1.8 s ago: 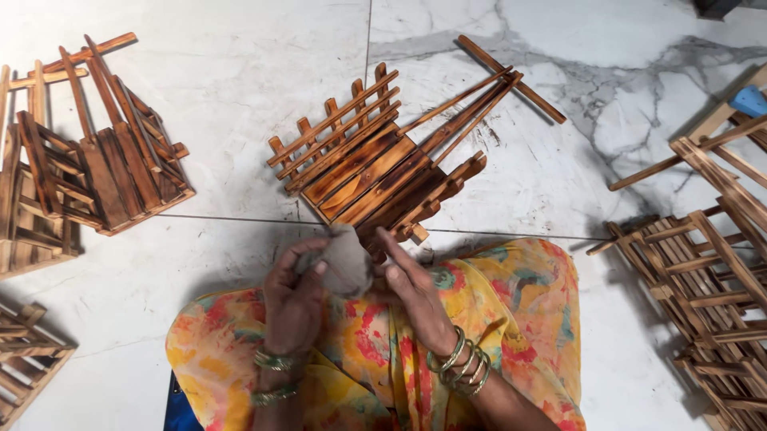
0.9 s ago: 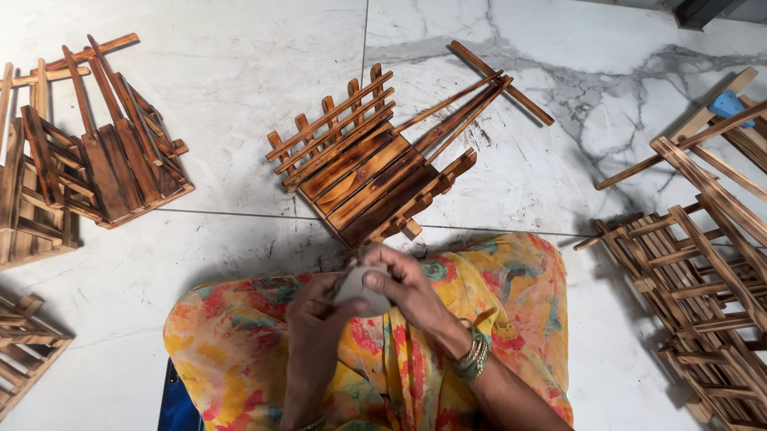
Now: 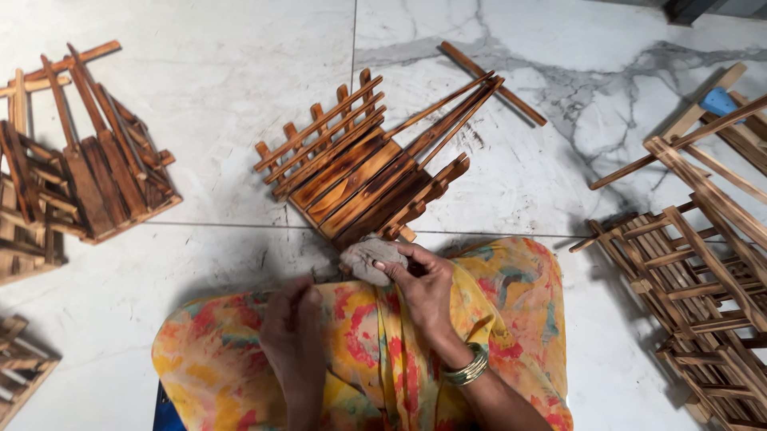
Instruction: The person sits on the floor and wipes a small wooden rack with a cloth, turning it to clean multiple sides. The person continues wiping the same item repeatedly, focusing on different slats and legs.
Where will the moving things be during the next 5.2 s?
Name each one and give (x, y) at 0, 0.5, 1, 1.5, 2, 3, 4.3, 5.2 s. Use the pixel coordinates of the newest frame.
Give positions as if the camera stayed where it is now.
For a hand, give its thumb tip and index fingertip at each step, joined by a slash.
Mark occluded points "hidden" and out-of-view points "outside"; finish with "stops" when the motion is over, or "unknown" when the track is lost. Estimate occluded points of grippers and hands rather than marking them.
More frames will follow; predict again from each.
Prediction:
varnished wooden model cart: (362, 182) (362, 182) (384, 191) (387, 193) (379, 193) (378, 204) (373, 196) (369, 194)
grey cloth: (372, 260) (336, 293) (367, 177) (382, 192) (355, 179) (397, 186) (328, 275) (339, 240)
left hand: (318, 294)/(312, 277) (325, 303)/(328, 274) (362, 190)/(371, 174) (370, 209)/(384, 189) (340, 202)/(350, 178) (379, 201)/(401, 180) (311, 292)/(326, 291) (332, 262)/(351, 249)
right hand: (380, 263)/(382, 250) (380, 290)/(363, 271) (411, 225)/(410, 220) (405, 237)/(403, 233) (406, 230)/(404, 232) (411, 226)/(408, 227) (408, 221)/(405, 224) (407, 221)/(405, 223)

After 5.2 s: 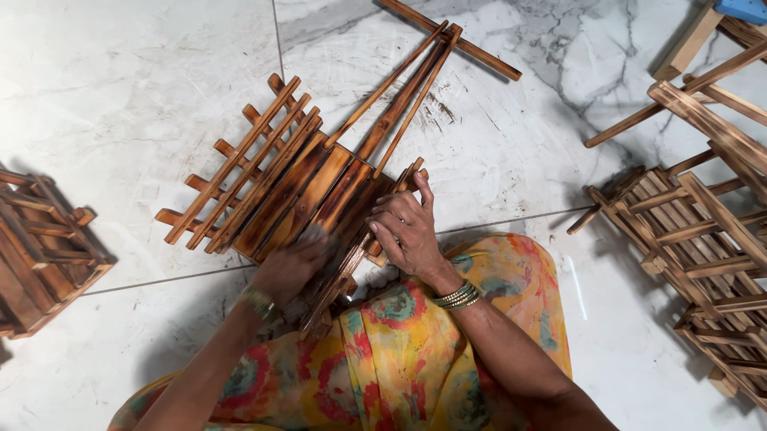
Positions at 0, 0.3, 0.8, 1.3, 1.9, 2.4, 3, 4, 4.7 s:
grey cloth: (312, 242) (292, 291) (369, 176) (347, 203) (324, 251) (352, 202) (329, 249) (353, 171) (298, 244)
left hand: (309, 267)/(327, 248) (274, 301)/(295, 274) (361, 172)/(359, 163) (345, 223)/(340, 227) (311, 261)/(320, 237) (342, 218)/(339, 216) (318, 258)/(326, 246) (356, 186)/(348, 172) (289, 274)/(288, 276)

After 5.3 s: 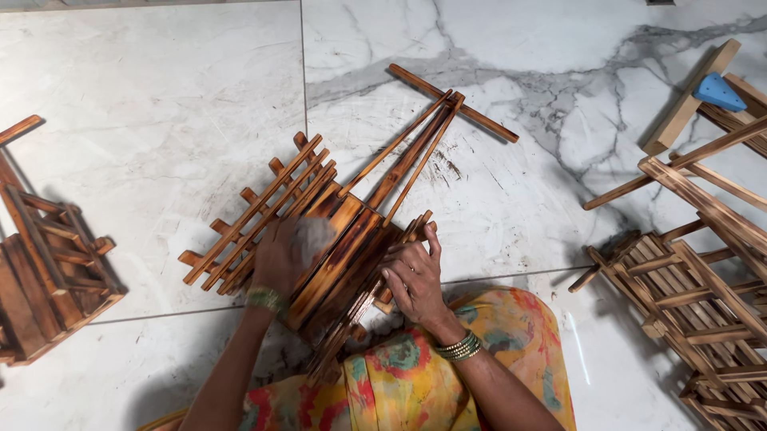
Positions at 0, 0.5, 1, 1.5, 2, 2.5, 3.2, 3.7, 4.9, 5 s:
varnished wooden model cart: (334, 251) (334, 256) (324, 251) (331, 254) (321, 253) (325, 252) (267, 242) (246, 257) (248, 263) (249, 262)
grey cloth: (310, 237) (312, 234) (259, 274) (320, 213) (234, 299) (406, 251) (404, 273) (330, 256) (371, 221) (425, 219)
left hand: (296, 240)/(294, 216) (312, 254)/(306, 233) (253, 302)/(256, 273) (308, 225)/(317, 204) (226, 322)/(235, 309) (385, 274)/(351, 230) (288, 290)/(291, 269) (253, 312)/(255, 294) (303, 314)/(284, 306) (303, 312)/(284, 305)
right hand: (385, 267)/(382, 270) (387, 269)/(384, 271) (384, 256)/(380, 257) (386, 270)/(384, 270) (376, 256)/(381, 258) (429, 254)/(421, 231) (414, 273)/(419, 271) (337, 262)/(320, 249) (378, 224)/(370, 214) (433, 217)/(423, 205)

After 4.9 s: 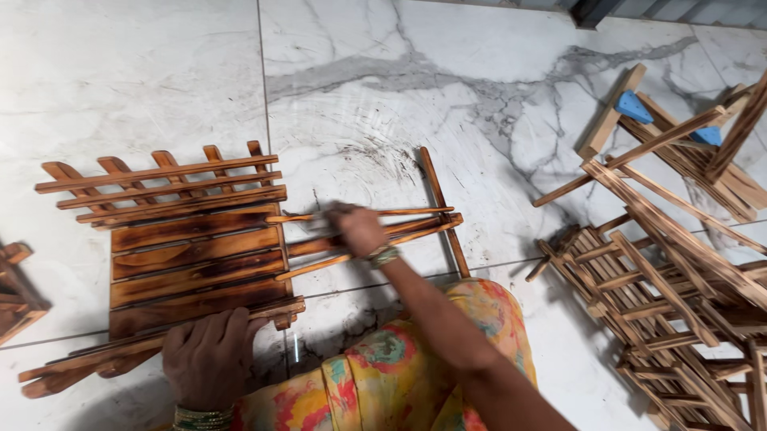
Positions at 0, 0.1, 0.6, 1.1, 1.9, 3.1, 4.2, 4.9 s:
varnished wooden model cart: (198, 268) (200, 267) (201, 266) (199, 270) (180, 264) (186, 256) (191, 260) (181, 269)
grey cloth: (328, 221) (383, 220) (383, 227) (371, 236) (358, 228) (453, 255) (451, 231) (404, 156)
left hand: (262, 321)/(241, 314) (262, 319)/(241, 312) (264, 314)/(247, 311) (262, 315)/(245, 310) (237, 304)/(216, 300) (241, 303)/(218, 299) (262, 335)/(238, 311) (283, 325)/(264, 318)
right hand: (337, 224)/(327, 215) (391, 218)/(381, 206) (392, 217)/(390, 218) (384, 226)/(384, 229) (369, 239)/(368, 236) (471, 260)/(453, 255) (450, 226)/(455, 239) (426, 159)/(419, 146)

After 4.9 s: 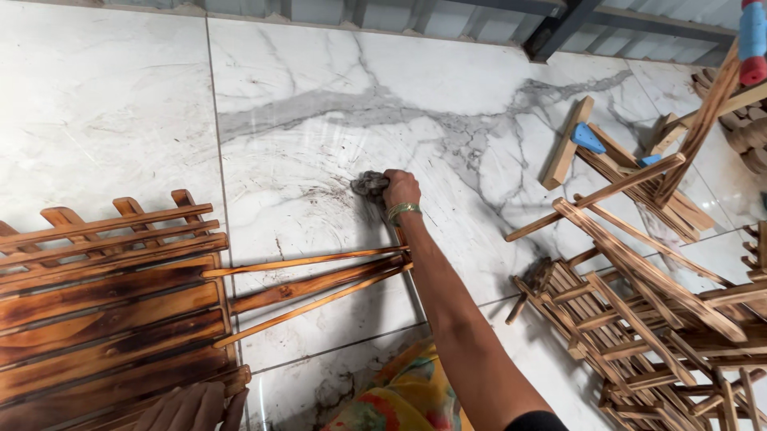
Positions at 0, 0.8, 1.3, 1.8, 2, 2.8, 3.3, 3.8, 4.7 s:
varnished wooden model cart: (114, 335) (121, 331) (130, 321) (139, 319) (146, 313) (145, 311) (146, 313) (154, 312) (145, 313)
grey cloth: (369, 186) (277, 183) (245, 157) outside (59, 230) (91, 189) (108, 175) (87, 186) (146, 192)
left hand: (241, 387)/(217, 382) (270, 362)/(247, 369) (284, 350)/(264, 356) (290, 351)/(284, 327) (289, 348)/(283, 337) (295, 342)/(283, 336) (304, 337)/(292, 336) (311, 332)/(299, 326) (303, 335)/(289, 335)
right hand: (391, 188)/(384, 175) (303, 194)/(293, 177) (285, 186)/(267, 156) (34, 236)/(11, 216) (127, 210)/(101, 206) (149, 184)/(115, 170) (123, 171)/(138, 164) (108, 165)/(92, 161) (201, 189)/(156, 180)

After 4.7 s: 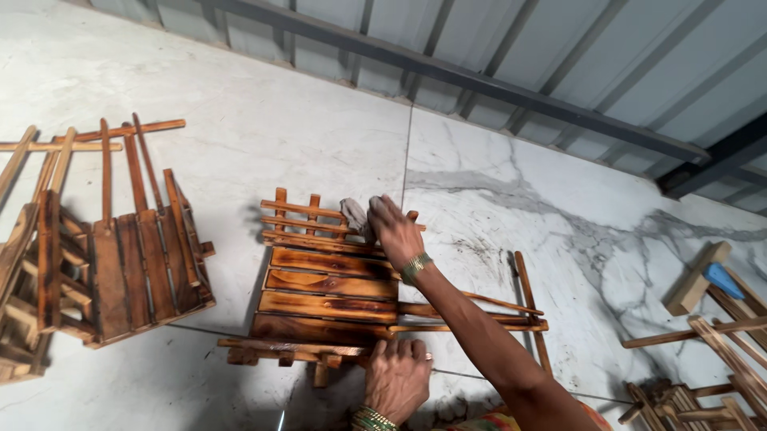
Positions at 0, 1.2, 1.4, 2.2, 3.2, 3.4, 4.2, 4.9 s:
grey cloth: (357, 215) (478, 230) (479, 206) (467, 340) outside (473, 429) outside outside
left hand: (426, 362)/(414, 359) (421, 364)/(406, 341) (409, 360)/(400, 341) (439, 373)/(419, 322) outside outside outside outside
right hand: (390, 224)/(367, 209) (499, 234)/(490, 222) (504, 207)/(493, 199) (519, 320)/(493, 303) (504, 430)/(475, 412) (503, 429)/(483, 414) outside/(463, 422) outside

